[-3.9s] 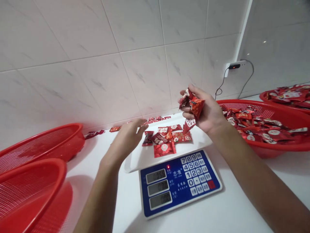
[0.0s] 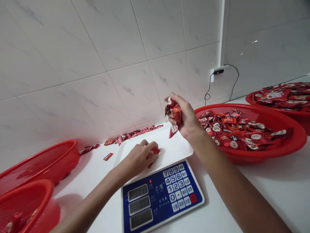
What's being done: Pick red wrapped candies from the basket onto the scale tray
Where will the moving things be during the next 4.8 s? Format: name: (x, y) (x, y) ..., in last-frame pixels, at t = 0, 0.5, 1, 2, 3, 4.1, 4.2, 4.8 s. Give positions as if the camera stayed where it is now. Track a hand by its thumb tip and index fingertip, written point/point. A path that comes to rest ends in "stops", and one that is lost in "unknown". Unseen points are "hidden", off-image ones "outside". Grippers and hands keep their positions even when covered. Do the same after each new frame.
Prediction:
small pile of red wrapped candies: (155, 151) (18, 219) stops
handful of red wrapped candies: (173, 113) (157, 130) (155, 121) (136, 125) (141, 135) hidden hidden hidden
red and white candy packet: hidden hidden (158, 144) (158, 144) (158, 144) (158, 144) (158, 143) (146, 139)
red candy packet with black character: hidden hidden hidden (140, 153) hidden (138, 135) (141, 139) (143, 152)
right hand: (167, 90)/(167, 101) (149, 121)/(153, 124) (149, 109)/(153, 112) (131, 121)/(140, 122) (131, 133)/(140, 140) (158, 141)/(163, 139) (160, 142)/(166, 142) (148, 139)/(152, 136)

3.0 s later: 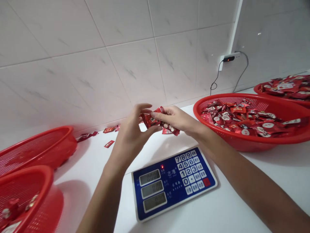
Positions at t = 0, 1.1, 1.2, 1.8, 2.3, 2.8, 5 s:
red and white candy packet: (169, 131) (169, 131) (171, 129) (163, 122) (155, 120) (134, 143) (143, 148)
red candy packet with black character: hidden (150, 118) (153, 124) (154, 138) stops
left hand: (159, 124)/(152, 108) (152, 120)/(148, 132) (155, 125)/(149, 138) (166, 123)/(160, 131) (161, 119)/(158, 123) (137, 136)/(133, 140) unknown
right hand: (148, 113)/(154, 123) (169, 127)/(173, 126) (171, 129)/(176, 129) (162, 123)/(165, 121) (155, 118)/(158, 122) (162, 124)/(162, 126) (240, 130)/(223, 120)

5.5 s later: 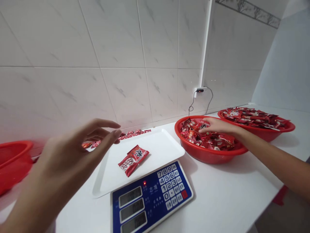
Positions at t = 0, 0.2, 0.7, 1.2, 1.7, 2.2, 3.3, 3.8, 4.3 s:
orange-red candy packet: hidden (186, 121) (136, 138) (148, 138) (162, 142) stops
left hand: (116, 135)/(113, 130) (133, 136)/(132, 135) (140, 141)/(141, 145) (141, 138)/(141, 142) (140, 135)/(139, 137) (168, 160)/(158, 146) unknown
right hand: (198, 132)/(197, 129) (179, 126)/(180, 127) (136, 140)/(136, 141) (146, 136)/(150, 144) (196, 134)/(194, 136) (220, 154)/(208, 141) (211, 148)/(195, 132) (206, 122)/(203, 120) (198, 122)/(197, 122)

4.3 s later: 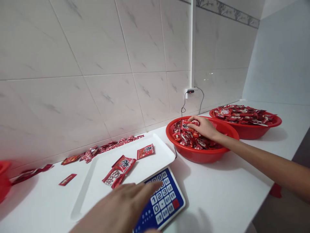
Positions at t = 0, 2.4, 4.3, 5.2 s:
left hand: (158, 216)/(154, 179) (107, 163)/(108, 157) (97, 159)/(100, 165) (107, 156)/(108, 160)
right hand: (187, 124)/(187, 124) (194, 145)/(187, 145) (137, 143)/(135, 125) (136, 148)/(136, 143)

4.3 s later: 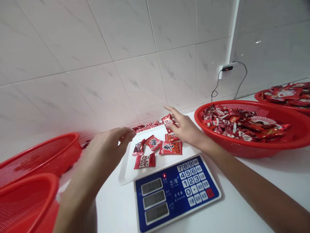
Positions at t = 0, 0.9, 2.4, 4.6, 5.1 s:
bunch of red and orange candy packets: hidden hidden hidden (222, 108) (179, 118)
left hand: (133, 136)/(135, 142) (143, 134)/(143, 138) (157, 141)/(150, 124) unknown
right hand: (166, 125)/(163, 107) (166, 130)/(165, 126) (164, 133)/(161, 120) (226, 117)/(217, 104) (177, 130)/(171, 116)

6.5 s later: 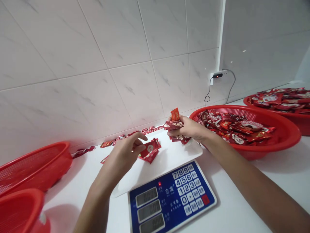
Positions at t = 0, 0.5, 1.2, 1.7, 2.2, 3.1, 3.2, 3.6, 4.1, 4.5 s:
bunch of red and orange candy packets: (176, 127) (173, 130) (172, 131) (168, 135) (169, 133) (168, 132) (168, 132) (168, 136) (168, 137) (167, 139)
flat red candy packet with green spot: (149, 148) (149, 148) (139, 146) (151, 143) (154, 141) (150, 136) (148, 137) (152, 150) (140, 149) (139, 162)
left hand: (143, 144)/(146, 142) (148, 145)/(151, 140) (140, 147)/(137, 140) (156, 143)/(149, 135) (165, 146)/(164, 146) (157, 140)/(155, 143) (156, 139)/(153, 143) (153, 139)/(149, 145) (139, 138)/(138, 141) (148, 136)/(143, 134)
right hand: (167, 138)/(168, 123) (166, 141)/(165, 127) (165, 143)/(164, 128) (158, 143)/(160, 130) (161, 144)/(162, 130) (160, 142)/(161, 130) (160, 141)/(161, 131) (158, 147)/(159, 133) (158, 146)/(158, 136) (157, 148)/(156, 137)

